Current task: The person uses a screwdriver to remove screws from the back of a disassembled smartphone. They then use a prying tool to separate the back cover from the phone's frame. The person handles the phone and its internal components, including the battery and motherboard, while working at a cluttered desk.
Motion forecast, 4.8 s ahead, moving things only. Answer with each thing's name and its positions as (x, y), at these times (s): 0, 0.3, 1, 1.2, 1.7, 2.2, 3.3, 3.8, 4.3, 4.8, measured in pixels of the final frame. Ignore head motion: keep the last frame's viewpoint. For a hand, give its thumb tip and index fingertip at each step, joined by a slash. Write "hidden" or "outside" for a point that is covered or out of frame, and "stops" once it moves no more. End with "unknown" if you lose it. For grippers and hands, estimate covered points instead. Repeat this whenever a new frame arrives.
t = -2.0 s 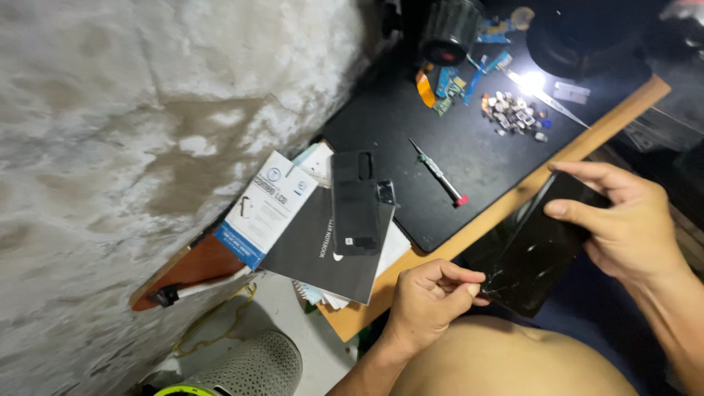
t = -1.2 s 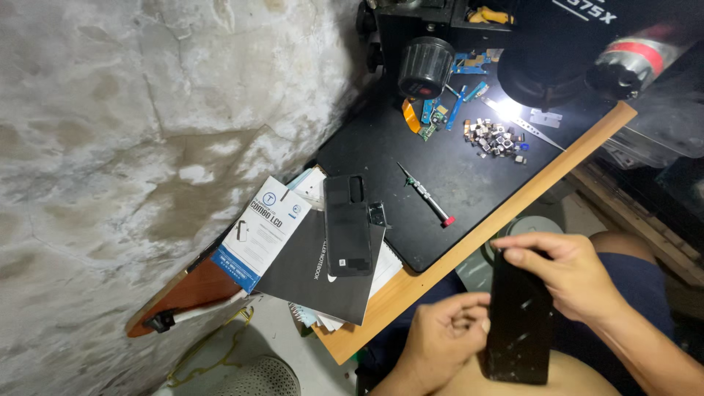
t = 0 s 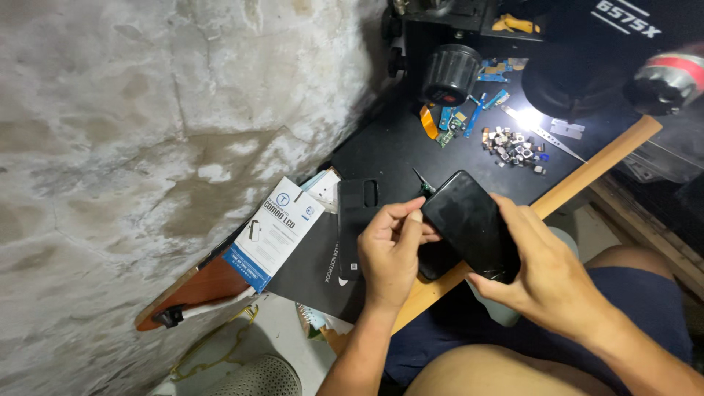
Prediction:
black smartphone with cracked screen: (475, 228) (493, 244) (506, 252) (507, 254) (486, 262) (364, 201) (377, 196) (371, 197) (379, 206) (388, 214)
silver screwdriver with red cap: (429, 190) (429, 190) (429, 190) (429, 190) (429, 190) (439, 203) (448, 257) (445, 253) (449, 197) (445, 197)
left hand: (418, 212)/(426, 201) (429, 243)/(436, 238) (443, 257)/(450, 229) (451, 262)/(459, 231) (469, 317)/(473, 224) (335, 219)/(385, 206) (342, 203)/(392, 182) (339, 205)/(386, 184) (383, 214)/(385, 188) (419, 232)/(364, 195)
right hand: (473, 281)/(489, 196) (504, 291)/(500, 207) (517, 293)/(502, 218) (526, 291)/(508, 217) (498, 304)/(466, 226) (445, 220)/(450, 198) (472, 266)/(470, 248) (469, 263)/(464, 247) (458, 198)/(468, 195) (453, 208)/(457, 196)

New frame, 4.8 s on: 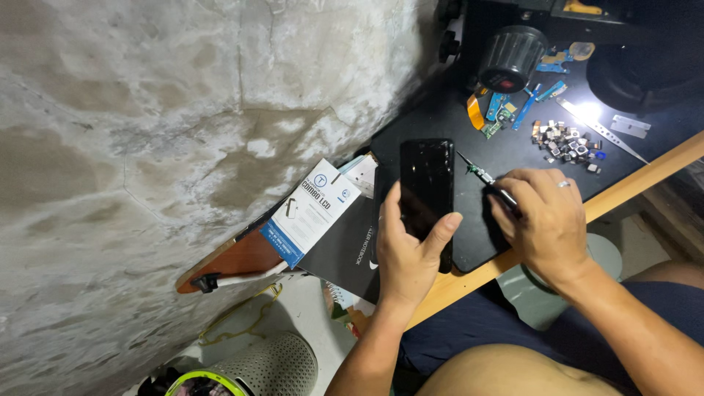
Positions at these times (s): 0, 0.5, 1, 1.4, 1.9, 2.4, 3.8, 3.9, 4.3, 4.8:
black smartphone with cracked screen: (427, 198) (470, 214) (512, 228) (525, 236) (536, 240) (535, 238) (537, 224) (537, 219) (542, 209) (534, 206)
left hand: (459, 218)/(403, 178) (467, 229)/(447, 204) (477, 217)/(479, 194) (494, 226)/(491, 200) (502, 216)/(503, 198) (506, 227)/(498, 193) (534, 292)/(526, 275) (535, 291)/(528, 270) (537, 295)/(535, 264) (525, 282)/(524, 261)
right hand: (493, 198)/(500, 186) (470, 273)/(491, 193) (503, 284)/(518, 205) (515, 290)/(541, 211) (526, 296)/(554, 215) (514, 287)/(555, 214) (519, 245)/(548, 196) (521, 240)/(546, 192) (528, 225)/(547, 180) (516, 221)/(539, 177)

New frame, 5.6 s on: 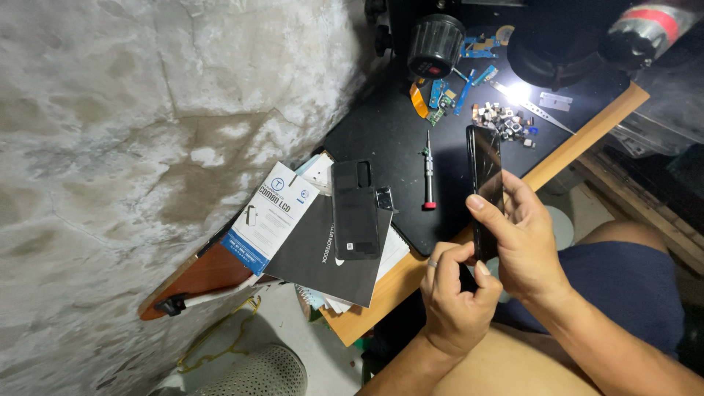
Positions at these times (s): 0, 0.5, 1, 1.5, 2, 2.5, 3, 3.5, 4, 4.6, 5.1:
black smartphone with cracked screen: (486, 190) (478, 213) (481, 227) (483, 230) (480, 248) (478, 258) (457, 206) (456, 209) (449, 208) (465, 204) (481, 211)
left hand: (481, 266)/(472, 246) (419, 233)/(427, 207) (422, 225)/(436, 207) (419, 228)/(430, 191) (417, 248)/(432, 227) (434, 280)/(466, 253) (460, 270)/(446, 214) (423, 222)/(407, 179) (396, 188)/(402, 171) (402, 200)/(411, 168) (419, 209)/(428, 176)
right hand: (472, 200)/(480, 168) (473, 247)/(486, 181) (480, 274)/(490, 199) (493, 275)/(482, 200) (502, 277)/(472, 209) (519, 275)/(460, 225) (451, 252)/(467, 181) (459, 251)/(455, 182) (455, 252)/(445, 185) (488, 251)/(457, 190) (511, 248)/(465, 202)

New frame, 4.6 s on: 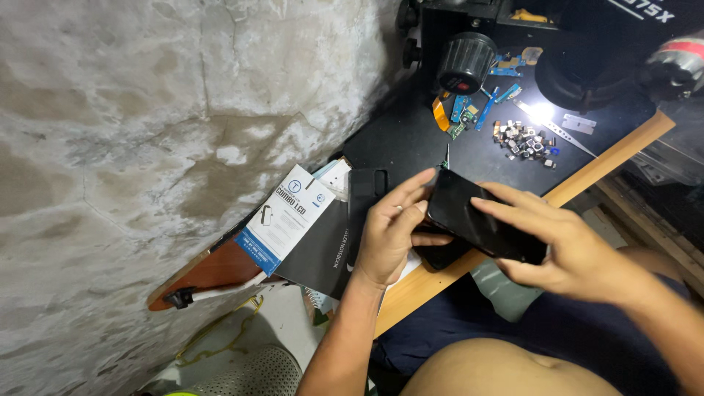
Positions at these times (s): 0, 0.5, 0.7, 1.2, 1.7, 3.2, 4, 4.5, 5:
black smartphone with cracked screen: (484, 218) (500, 227) (500, 229) (506, 234) (506, 232) (468, 254) (470, 278) (443, 291) (425, 280)
silver screwdriver with red cap: (447, 161) (447, 161) (447, 161) (447, 161) (447, 161) (447, 161) (447, 161) (447, 161) (462, 177)
left hand: (421, 208)/(431, 178) (437, 219)/(448, 188) (438, 223)/(447, 191) (446, 231)/(456, 199) (449, 225)/(458, 193) (425, 217)/(455, 188) (437, 236)/(482, 241) (408, 248)/(442, 224) (389, 236)/(416, 209)
right hand: (504, 266)/(477, 203) (527, 265)/(484, 216) (529, 266)/(484, 219) (529, 270)/(490, 225) (536, 271)/(497, 221) (507, 261)/(471, 254) (460, 232)/(458, 215) (467, 210)/(451, 196) (486, 198)/(486, 184)

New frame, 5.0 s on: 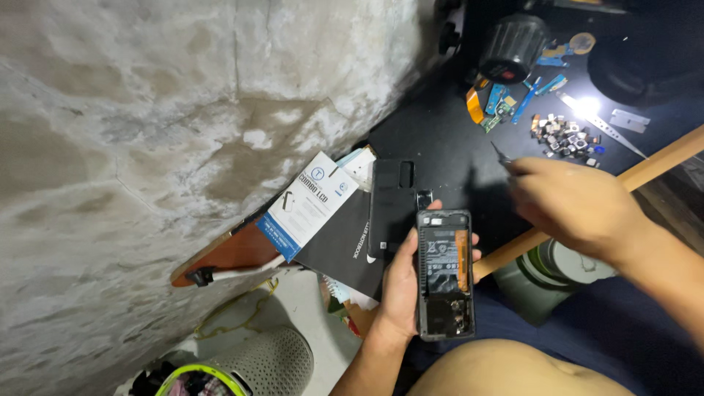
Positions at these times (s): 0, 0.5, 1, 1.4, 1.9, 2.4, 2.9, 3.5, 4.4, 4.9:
black smartphone with cracked screen: (445, 275) (470, 279) (473, 277) (476, 278) (473, 277) (478, 280) (474, 279) (475, 280) (478, 287) (476, 286)
silver screwdriver with red cap: (510, 169) (529, 229) (529, 234) (522, 235) (519, 236) (521, 235) (506, 228) (506, 231) (512, 238) (513, 246)
left hand: (411, 229)/(440, 202) (438, 230)/(467, 205) (444, 227)/(474, 205) (452, 230)/(478, 208) (448, 224)/(481, 203) (454, 231)/(484, 207) (450, 229)/(482, 209) (449, 227)/(485, 207) (453, 232)/(490, 215) (451, 232)/(485, 220)
right hand: (517, 194)/(517, 179) (527, 241)/(547, 225) (525, 247)/(543, 239) (521, 249)/(529, 233) (524, 253)/(522, 236) (529, 261)/(531, 243) (523, 259)/(514, 235) (523, 258)/(515, 238) (524, 266)/(522, 248) (521, 270)/(531, 256)

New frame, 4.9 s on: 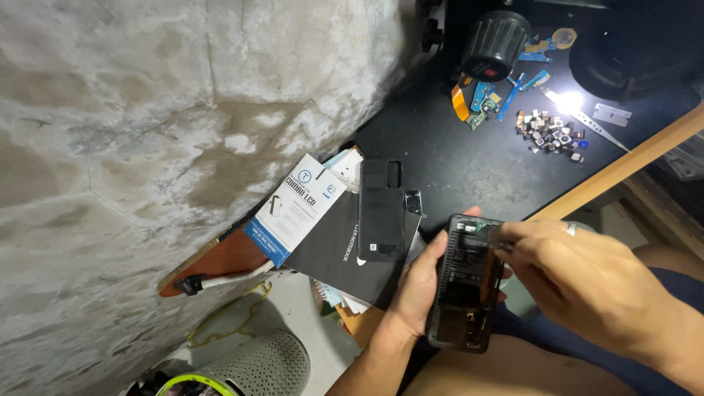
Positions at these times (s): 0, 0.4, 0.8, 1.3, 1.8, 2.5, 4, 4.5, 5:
black smartphone with cracked screen: (466, 283) (464, 284) (454, 280) (449, 276) (458, 276) (462, 270) (464, 268) (460, 268) (448, 271)
silver screwdriver with red cap: (500, 243) (509, 246) (518, 203) (479, 176) (479, 171) (469, 175) stops
left hand: (440, 229)/(474, 216) (434, 231)/(470, 214) (423, 229)/(455, 204) (415, 225)/(446, 202) (423, 230)/(441, 198) (471, 248)/(442, 205) (483, 255)/(459, 209) (489, 264)/(465, 213) (453, 241)/(437, 205)
right hand: (509, 267)/(518, 253) (517, 259)/(528, 251) (529, 212)/(535, 203) (488, 193)/(484, 178) (485, 194)/(481, 177) (468, 233)/(456, 207) (481, 238)/(465, 213) (484, 229)/(472, 216) (491, 217)/(474, 197)

